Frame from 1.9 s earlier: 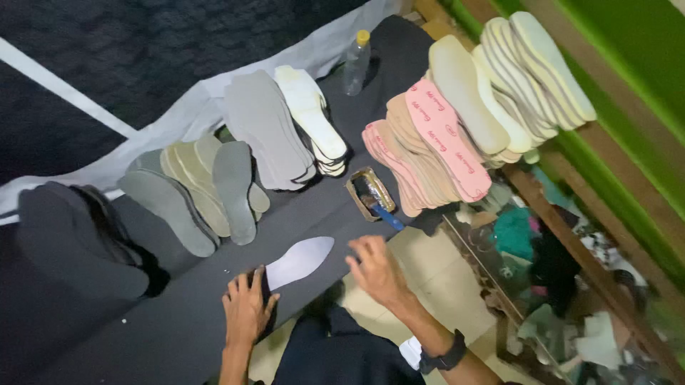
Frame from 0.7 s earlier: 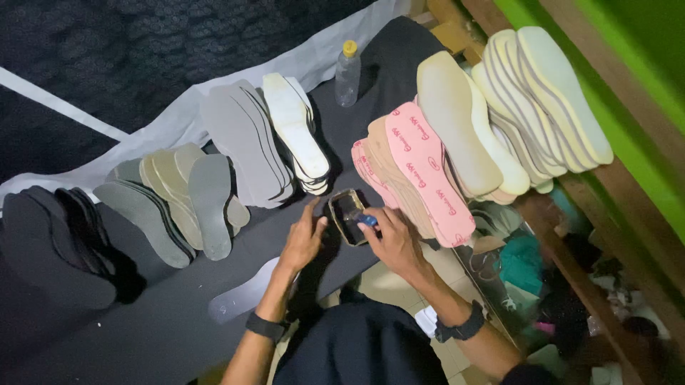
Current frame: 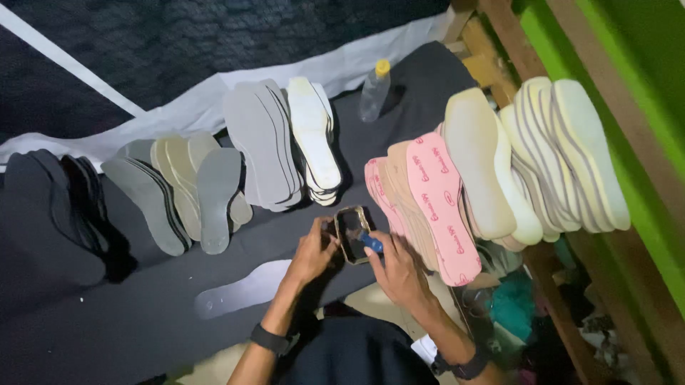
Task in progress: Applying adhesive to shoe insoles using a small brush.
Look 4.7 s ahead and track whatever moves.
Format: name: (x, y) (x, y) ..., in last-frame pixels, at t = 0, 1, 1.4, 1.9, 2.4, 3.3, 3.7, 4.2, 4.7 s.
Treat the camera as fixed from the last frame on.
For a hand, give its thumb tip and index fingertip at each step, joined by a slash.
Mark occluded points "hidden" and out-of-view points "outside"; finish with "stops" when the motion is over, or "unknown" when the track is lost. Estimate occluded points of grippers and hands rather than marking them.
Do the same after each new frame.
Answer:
small blue-handled brush: (367, 240) (363, 248) (366, 250) (362, 255) (362, 261) (372, 255) (372, 256) (373, 261) (368, 256)
dark insole with a pale lilac side: (254, 289) (254, 289) (248, 302) (256, 321) (234, 294) (262, 280) (255, 290) (248, 282) (231, 313)
left hand: (336, 237)/(328, 217) (310, 268)/(305, 246) (214, 329)/(200, 302) (210, 336)/(210, 326) (245, 348)/(227, 314) (280, 318)/(265, 287) (333, 294)/(336, 256) (266, 312)/(262, 290) (239, 359)/(213, 332)
right hand: (370, 248)/(374, 231) (366, 255)/(367, 239) (366, 259)/(367, 244) (361, 263)/(369, 249) (359, 270)/(367, 257) (372, 267)/(378, 252) (374, 270)/(377, 255) (372, 266)/(376, 257) (377, 264)/(376, 251)

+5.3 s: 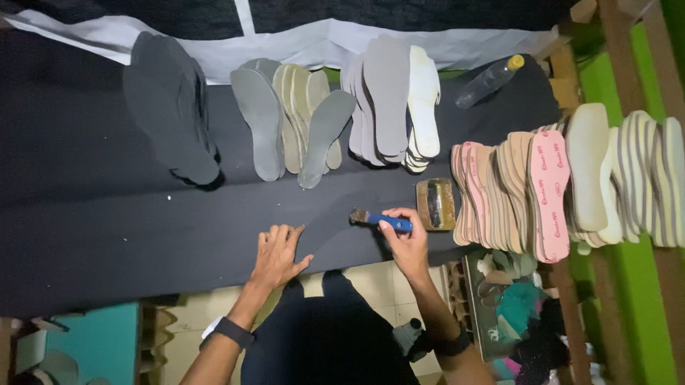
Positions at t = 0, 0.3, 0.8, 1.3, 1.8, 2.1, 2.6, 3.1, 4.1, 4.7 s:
small blue-handled brush: (381, 220) (379, 215) (376, 225) (370, 232) (376, 236) (387, 237) (385, 238) (382, 239) (374, 240) (391, 240)
left hand: (310, 259)/(301, 226) (313, 263)/(300, 232) (299, 268)/(297, 233) stops
right hand: (384, 225)/(392, 215) (383, 217)/(385, 209) (383, 222)/(384, 219) (369, 233)/(378, 224) (379, 232)/(383, 231) (391, 235)/(392, 232) (388, 237)/(391, 233) (386, 238)/(389, 234) (380, 241)/(381, 236) (393, 241)/(394, 236)

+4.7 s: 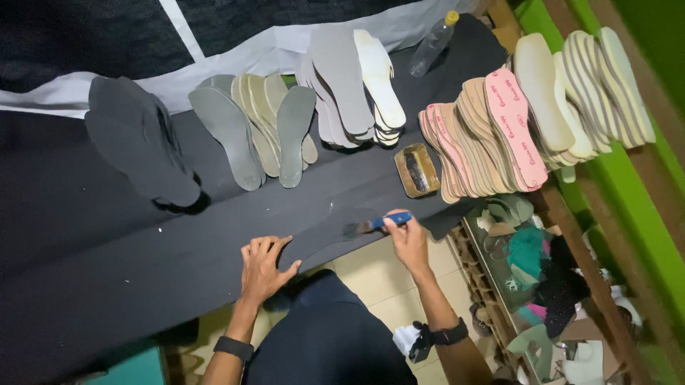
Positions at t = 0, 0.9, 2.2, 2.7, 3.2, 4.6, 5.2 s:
small blue-handled brush: (383, 222) (380, 223) (389, 214) (389, 214) (388, 219) (394, 216) (358, 222)
right hand: (384, 222)/(385, 218) (382, 222)/(384, 217) (395, 212)/(397, 210) (397, 210)/(400, 208) (397, 215)/(399, 212) (399, 214)/(403, 211) (367, 217)/(369, 213)

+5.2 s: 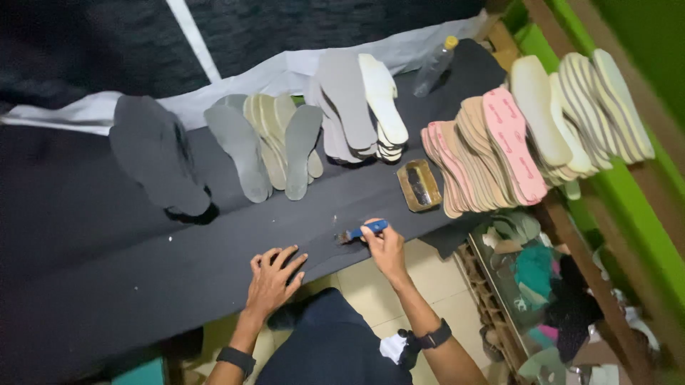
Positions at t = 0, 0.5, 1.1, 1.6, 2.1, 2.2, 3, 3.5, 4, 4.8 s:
small blue-handled brush: (362, 232) (361, 228) (385, 221) (379, 214) (375, 210) (358, 220) (386, 218) (390, 220) (381, 224) (402, 221)
right hand: (370, 226)/(372, 223) (364, 225)/(366, 223) (382, 219)/(385, 216) (380, 214)/(383, 212) (374, 210)/(379, 208) (366, 210)/(369, 209) (391, 215)/(396, 215) (394, 215)/(399, 213) (385, 219)/(389, 218) (402, 219)/(406, 218)

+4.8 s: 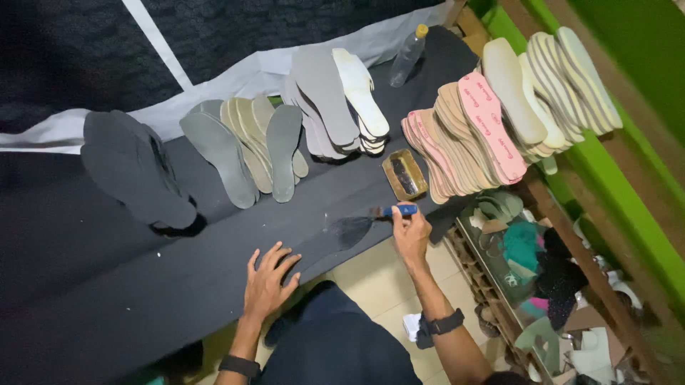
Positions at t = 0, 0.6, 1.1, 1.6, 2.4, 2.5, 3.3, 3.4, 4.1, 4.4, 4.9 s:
small blue-handled brush: (394, 211) (375, 218) (378, 216) (360, 211) (360, 232) (352, 236) (385, 218) (374, 221) (433, 183) (430, 167) (428, 164)
right hand: (394, 209)/(398, 207) (380, 214)/(383, 212) (385, 212)/(388, 211) (363, 208)/(366, 206) (363, 231)/(365, 227) (356, 235)/(358, 231) (383, 219)/(387, 214) (373, 220)/(376, 215) (435, 180)/(441, 177) (428, 164)/(433, 161) (425, 163)/(429, 160)

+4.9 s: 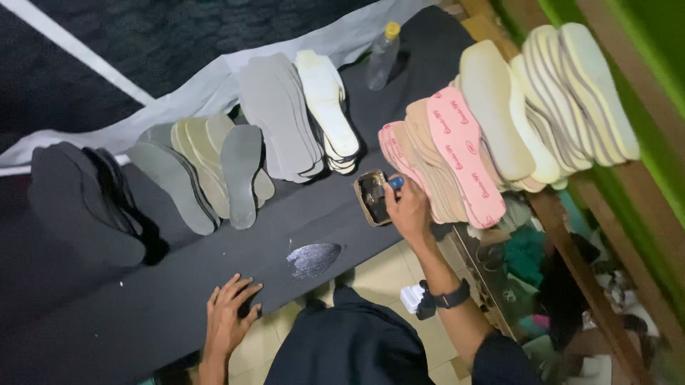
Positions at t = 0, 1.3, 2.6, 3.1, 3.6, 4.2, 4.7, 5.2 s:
small blue-handled brush: (390, 186) (398, 202) (271, 286) (272, 284) (279, 282) (302, 258) (280, 274) (283, 278)
dark insole with a pale lilac side: (272, 275) (277, 286) stops
left hand: (259, 308)/(258, 287) (254, 312)/(244, 293) (256, 326)/(240, 305) stops
right hand: (386, 187)/(392, 182) (393, 202)/(398, 197) (274, 279)/(280, 274) (276, 278)/(280, 272) (277, 279)/(283, 274) (300, 254)/(306, 251) (280, 268)/(285, 263) (282, 274)/(288, 268)

